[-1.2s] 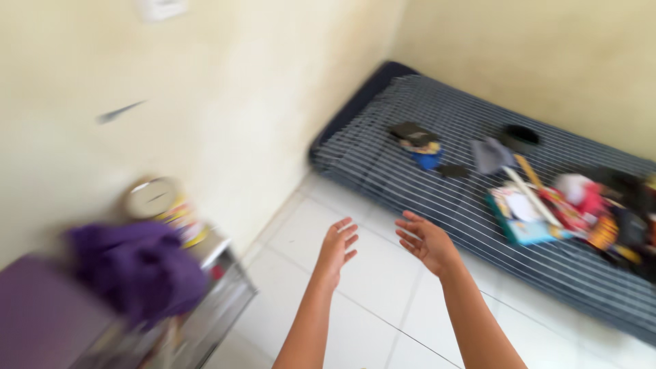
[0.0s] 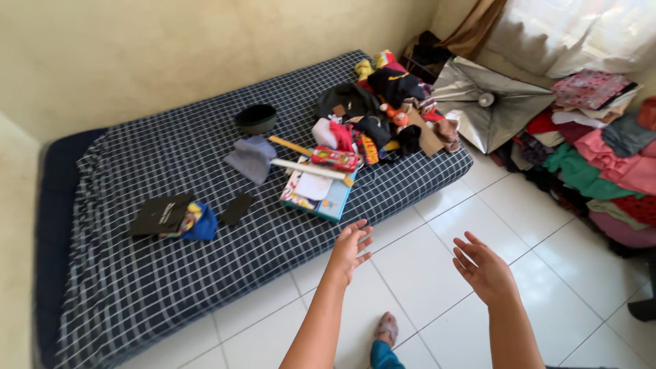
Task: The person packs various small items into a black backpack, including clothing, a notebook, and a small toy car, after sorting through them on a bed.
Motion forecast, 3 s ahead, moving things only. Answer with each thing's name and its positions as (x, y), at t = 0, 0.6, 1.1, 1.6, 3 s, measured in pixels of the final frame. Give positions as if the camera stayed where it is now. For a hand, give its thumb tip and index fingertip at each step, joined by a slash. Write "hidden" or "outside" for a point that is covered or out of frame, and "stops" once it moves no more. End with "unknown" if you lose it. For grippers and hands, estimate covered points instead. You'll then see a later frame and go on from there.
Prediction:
left hand: (363, 231)/(365, 221) (368, 146)/(368, 144) (340, 106)/(340, 108) (325, 112)/(325, 119) (318, 121)/(317, 128)
right hand: (472, 245)/(466, 235) (430, 131)/(426, 129) (388, 112)/(385, 115) (352, 112)/(351, 115) (315, 101)/(317, 101)

